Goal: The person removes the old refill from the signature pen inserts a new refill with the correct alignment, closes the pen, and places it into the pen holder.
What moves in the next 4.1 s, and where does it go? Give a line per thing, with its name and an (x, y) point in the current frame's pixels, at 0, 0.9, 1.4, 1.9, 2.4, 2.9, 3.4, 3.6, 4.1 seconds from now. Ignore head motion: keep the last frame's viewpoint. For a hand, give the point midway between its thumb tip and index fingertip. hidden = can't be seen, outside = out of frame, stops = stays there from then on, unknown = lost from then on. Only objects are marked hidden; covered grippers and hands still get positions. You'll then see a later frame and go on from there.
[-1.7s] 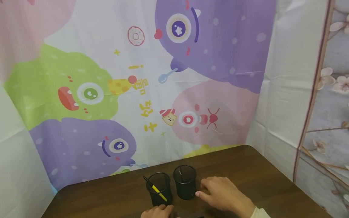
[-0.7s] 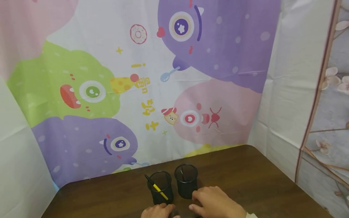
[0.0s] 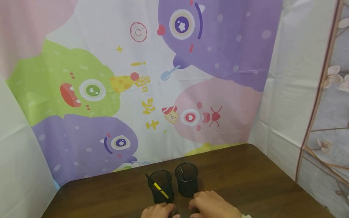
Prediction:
black and white signature pen: hidden hidden outside (188, 217) (187, 217) (185, 217) (185, 212) (185, 211) (183, 208)
right hand: (189, 211) (190, 213) (191, 213) (192, 212) (193, 213) (192, 212) (194, 208) (194, 207) (192, 204)

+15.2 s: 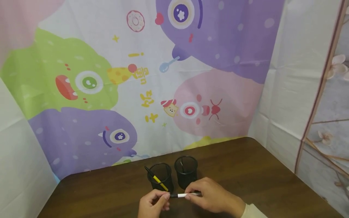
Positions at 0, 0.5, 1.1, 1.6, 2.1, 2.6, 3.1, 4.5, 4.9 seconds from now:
left hand: (168, 190) (167, 190) (166, 192) (166, 192) (168, 190) (173, 193) stops

